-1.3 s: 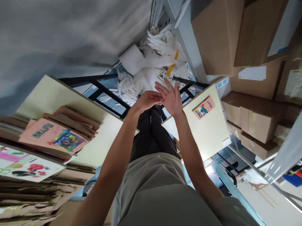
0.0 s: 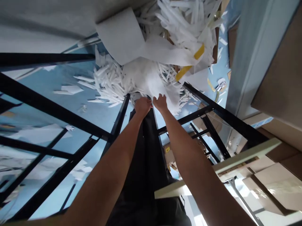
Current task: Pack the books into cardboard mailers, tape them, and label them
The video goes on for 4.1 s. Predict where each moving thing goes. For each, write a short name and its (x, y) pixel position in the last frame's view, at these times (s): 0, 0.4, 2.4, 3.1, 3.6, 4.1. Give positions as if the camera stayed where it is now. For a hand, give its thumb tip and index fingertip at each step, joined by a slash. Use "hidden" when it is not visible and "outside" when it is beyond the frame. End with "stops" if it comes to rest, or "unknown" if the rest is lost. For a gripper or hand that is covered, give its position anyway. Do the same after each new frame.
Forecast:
white foam wrapping sheet: (150, 78) (148, 79) (161, 131) outside hidden hidden
right hand: (155, 97)/(158, 95) (158, 105)/(158, 96) (191, 131)/(187, 100) outside/(207, 182) unknown

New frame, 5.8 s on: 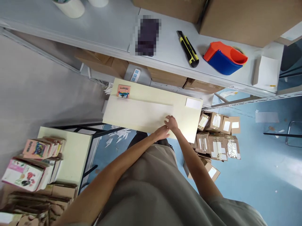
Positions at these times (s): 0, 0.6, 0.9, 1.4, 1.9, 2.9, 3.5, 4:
white foam wrapping sheet: (139, 114) (139, 115) (135, 114) (133, 113) (134, 114) (140, 115) stops
small pink book: (124, 92) (124, 92) (124, 92) (124, 92) (124, 93) (162, 120) (161, 119) (159, 118)
left hand: (168, 133)/(171, 130) (128, 121)/(126, 114) (125, 121)/(126, 115) (119, 102)/(120, 100) (122, 96)/(120, 94) (159, 118)/(157, 121) (156, 118)/(156, 119) (154, 117)/(154, 118)
right hand: (165, 121)/(165, 118) (164, 122)/(164, 119) (135, 113)/(134, 116) (128, 104)/(126, 110) (127, 103)/(125, 109) (166, 122)/(165, 125) (172, 125)/(173, 125) (164, 123)/(165, 124)

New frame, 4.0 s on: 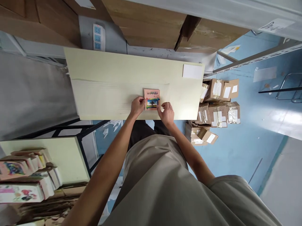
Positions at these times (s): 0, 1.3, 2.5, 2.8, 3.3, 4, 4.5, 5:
white foam wrapping sheet: (123, 100) (123, 98) (123, 95) (122, 96) (139, 102) (136, 99) stops
small pink book: (152, 99) (153, 98) (152, 96) (150, 97) (143, 102) (136, 99) stops
left hand: (145, 100)/(146, 100) (146, 100)/(146, 101) (154, 107)/(153, 101) (154, 107)/(153, 101) (144, 111)/(146, 113) (151, 112)/(150, 118) (170, 32)/(169, 34) outside
right hand: (159, 105)/(161, 106) (152, 107)/(153, 108) (155, 89)/(158, 92) (153, 99)/(148, 99) (143, 90)/(147, 88) (146, 83)/(143, 82) (180, 29)/(171, 28) outside

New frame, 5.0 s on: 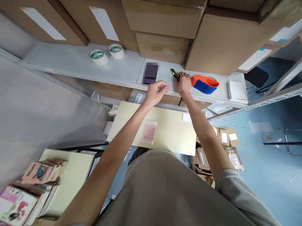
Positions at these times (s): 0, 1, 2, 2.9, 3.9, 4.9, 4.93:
yellow and black utility knife: (176, 75) (152, 132) (146, 126) (144, 134) hidden (170, 93) (171, 89)
left hand: (166, 87)/(168, 87) (141, 129)/(145, 126) (141, 129)/(147, 126) (142, 131)/(147, 125) (142, 131)/(147, 125) (162, 110)/(168, 99) (163, 107)/(169, 95)
right hand: (176, 77)/(178, 74) (151, 135)/(154, 130) (146, 130)/(147, 124) (144, 139)/(145, 132) (138, 153)/(138, 151) (169, 97)/(172, 90) (170, 94)/(172, 86)

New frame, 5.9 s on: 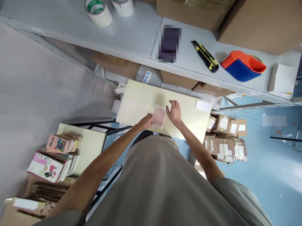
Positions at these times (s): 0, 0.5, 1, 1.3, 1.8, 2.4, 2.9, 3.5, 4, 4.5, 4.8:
white foam wrapping sheet: (159, 116) (160, 117) (161, 113) (160, 110) (157, 108) (157, 111) (157, 110) (162, 109) (162, 114) (160, 109) (147, 105)
small pink book: (159, 117) (160, 117) (161, 114) (160, 110) (157, 109) (157, 111) (157, 110) (161, 110) (162, 114) (159, 110) (146, 106)
left hand: (153, 122)/(154, 116) (156, 125)/(156, 121) (156, 117)/(154, 113) (148, 110)/(156, 109) (154, 110)/(153, 112) (157, 119)/(160, 110) (144, 109)/(148, 107) (161, 119)/(162, 111) (160, 117)/(158, 110) (153, 112)/(155, 106) (138, 107)/(142, 103)
right hand: (168, 106)/(168, 102) (162, 120)/(164, 119) unknown

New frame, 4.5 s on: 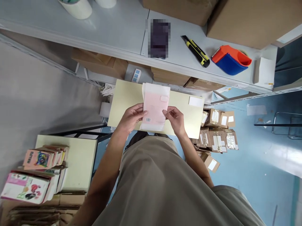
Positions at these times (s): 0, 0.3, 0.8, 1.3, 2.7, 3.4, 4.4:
white foam wrapping sheet: (155, 107) (141, 105) (123, 100) (123, 94) (126, 97) stops
small pink book: (155, 109) (141, 105) (124, 101) (123, 96) (126, 97) stops
left hand: (149, 112)/(150, 105) (132, 108)/(136, 103) unknown
right hand: (163, 110)/(165, 110) (145, 106)/(148, 107) (123, 102)/(126, 103) (120, 98)/(126, 97) outside outside outside/(79, 211)

